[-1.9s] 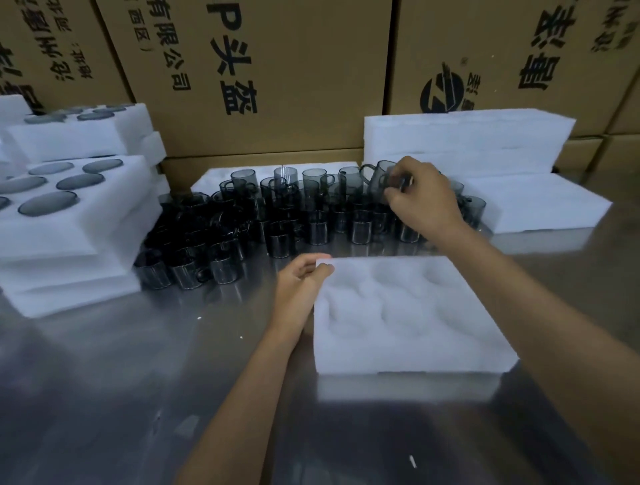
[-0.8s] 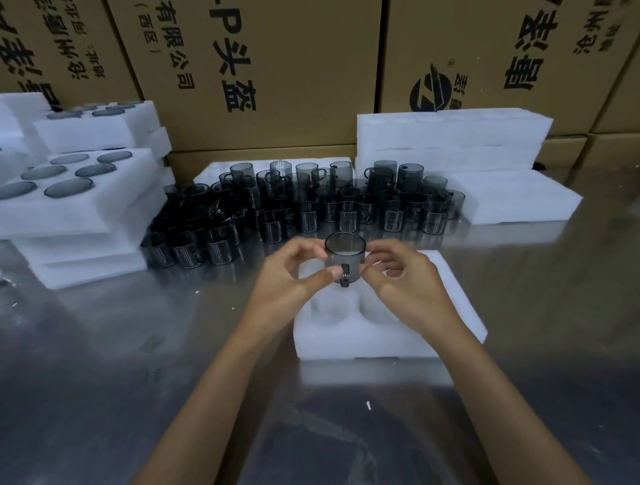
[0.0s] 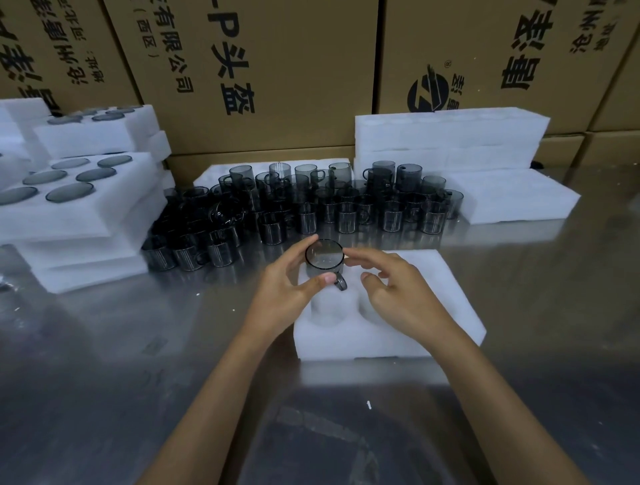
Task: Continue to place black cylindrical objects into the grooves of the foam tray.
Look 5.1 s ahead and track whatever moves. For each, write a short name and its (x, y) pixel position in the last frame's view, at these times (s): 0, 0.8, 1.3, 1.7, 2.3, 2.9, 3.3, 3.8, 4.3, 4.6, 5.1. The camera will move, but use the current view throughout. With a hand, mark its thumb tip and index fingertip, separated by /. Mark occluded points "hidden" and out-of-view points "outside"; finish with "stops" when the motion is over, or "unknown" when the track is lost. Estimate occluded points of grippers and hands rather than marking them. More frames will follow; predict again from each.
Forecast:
smoky glass mug: (222, 247) (222, 247) (222, 247) (237, 255) (254, 258) (352, 233) (361, 242) (364, 248) (368, 257) (368, 260) (368, 264)
left hand: (336, 276)/(320, 235) (287, 254)/(289, 239) (249, 269)/(225, 238) (250, 270)/(224, 244) (274, 271)/(244, 248) (385, 275)/(338, 212) (355, 268)/(345, 217) (373, 275)/(348, 238) (373, 272)/(359, 243) (374, 272)/(353, 238) (353, 259)/(353, 243)
right hand: (367, 275)/(341, 249) (367, 280)/(340, 260) (383, 259)/(367, 246) (383, 260)/(367, 249) (383, 262)/(366, 251) (357, 255)/(362, 216) (369, 265)/(370, 217) (384, 253)/(376, 225) (394, 260)/(379, 240) (399, 271)/(377, 231) (411, 271)/(378, 242)

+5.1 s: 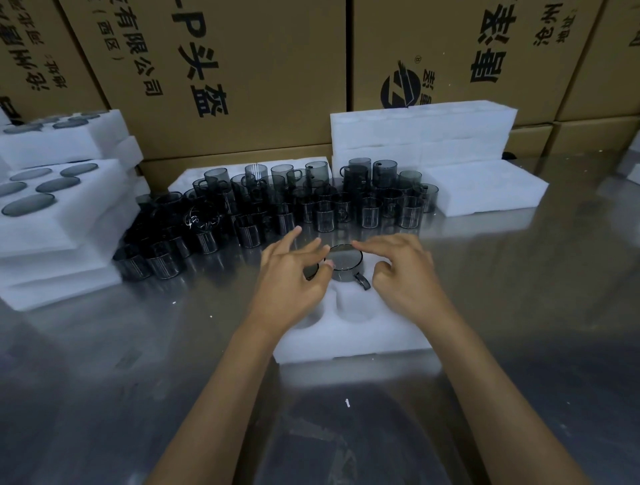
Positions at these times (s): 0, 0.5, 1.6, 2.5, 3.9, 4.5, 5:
smoky glass mug: (344, 262) (344, 264) (344, 265) (357, 265) stops
smoky glass mug: (249, 231) (249, 231) (249, 231) (254, 230) (399, 241) (392, 241) (393, 250)
left hand: (328, 258)/(328, 242) (328, 263)/(327, 250) (317, 279)/(336, 272) (254, 247)/(247, 213) (388, 264)/(394, 208) (382, 263)/(381, 215) (380, 261)/(376, 217)
right hand: (386, 267)/(353, 240) (385, 269)/(354, 244) (397, 278)/(357, 269) (420, 277)/(406, 253) (400, 266)/(409, 223) (395, 263)/(406, 226) (407, 277)/(399, 235)

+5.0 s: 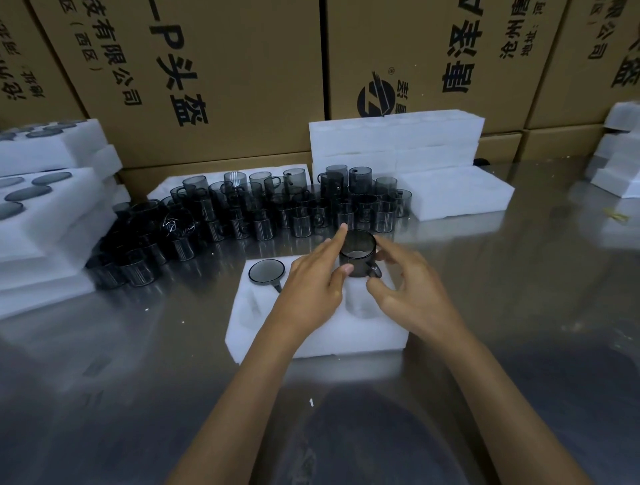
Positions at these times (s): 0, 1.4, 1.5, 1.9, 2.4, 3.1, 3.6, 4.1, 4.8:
smoky glass mug: (358, 253) (355, 262) stops
smoky glass mug: (332, 185) (332, 185) (332, 185) (332, 185) (332, 185) (332, 185) (332, 185) (338, 190) (372, 231)
left hand: (347, 264)/(343, 221) (343, 257)/(340, 238) (344, 257)/(340, 239) (345, 263)/(341, 245) (341, 273)/(344, 275) (332, 267)/(347, 251) (330, 198)/(326, 170) (346, 196)/(332, 183) (368, 270)/(367, 232)
right hand: (371, 278)/(362, 238) (398, 276)/(371, 254) (398, 276)/(370, 257) (381, 278)/(368, 258) (378, 281)/(360, 273) (397, 272)/(381, 248) (401, 257)/(390, 262) (402, 254)/(389, 257) (387, 253)/(387, 215)

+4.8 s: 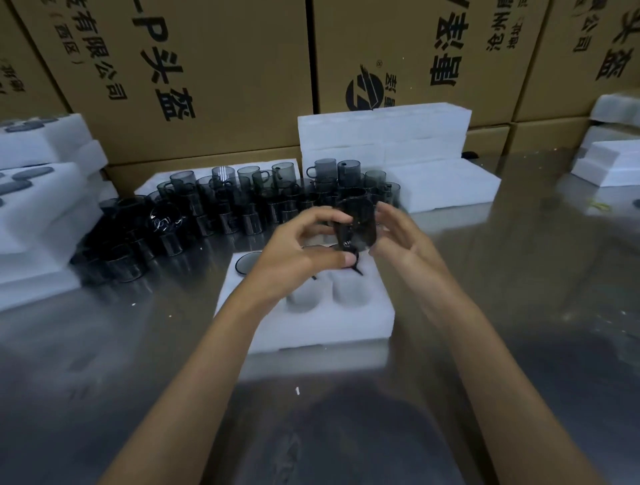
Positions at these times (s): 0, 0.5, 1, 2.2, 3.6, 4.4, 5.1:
smoky glass mug: (355, 222) (332, 256) (348, 269) (350, 288) (343, 290) stops
smoky glass mug: (165, 220) (165, 220) (165, 220) (165, 220) (165, 220) (165, 216) (260, 220)
left hand: (350, 261)/(349, 222) (299, 259)/(311, 235) (321, 251)/(320, 242) (348, 292)/(332, 269) (316, 269)/(326, 253) (171, 239)/(166, 199) (285, 228)/(246, 177)
right hand: (371, 244)/(371, 206) (310, 283)/(337, 236) (316, 291)/(350, 249) (360, 282)/(359, 251) (371, 264)/(364, 249) (382, 255)/(371, 252) (335, 250)/(331, 220)

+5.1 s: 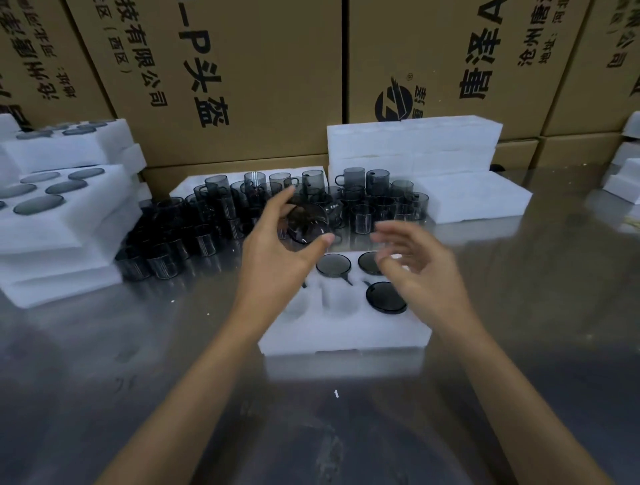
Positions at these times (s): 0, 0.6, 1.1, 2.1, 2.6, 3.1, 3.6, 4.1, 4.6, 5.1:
smoky glass mug: (308, 225) (346, 258) (346, 265) (340, 291) (340, 295) (338, 301) stops
smoky glass mug: (163, 260) (163, 260) (163, 260) (163, 260) (163, 260) (163, 260) (163, 260) (163, 260) (170, 254) (218, 268)
left hand: (332, 234)/(296, 183) (341, 283)/(331, 236) (344, 289)/(337, 240) (341, 315)/(333, 278) (334, 296)/(328, 276) (330, 307)/(330, 291) (330, 303)/(329, 290) (285, 268)/(288, 253) (199, 270)/(168, 250) (237, 274)/(220, 264)
right hand: (376, 257)/(375, 227) (345, 284)/(351, 238) (345, 289)/(342, 237) (348, 299)/(337, 268) (346, 301)/(337, 269) (341, 308)/(332, 279) (351, 303)/(343, 283) (388, 252)/(382, 244) (414, 255)/(400, 271) (413, 264)/(404, 261)

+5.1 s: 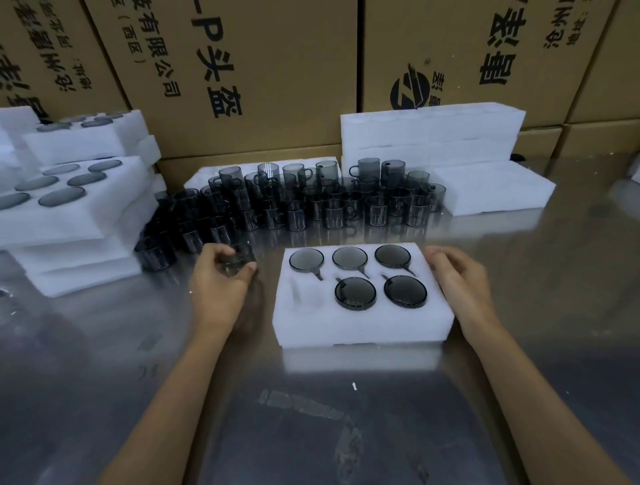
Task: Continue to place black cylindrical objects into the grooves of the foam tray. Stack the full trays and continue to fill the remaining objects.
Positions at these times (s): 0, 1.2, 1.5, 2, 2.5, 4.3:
smoky glass mug: (234, 258) (310, 266) (297, 284) (295, 287) (296, 294) hidden
left hand: (252, 264)/(236, 254) (300, 252)/(301, 232) (294, 266)/(290, 261) (292, 294)/(302, 264) (295, 305)/(300, 281) unknown
right hand: (430, 256)/(420, 252) (304, 295)/(311, 240) (300, 308)/(297, 254) (307, 289)/(303, 259) (315, 296)/(313, 279) unknown

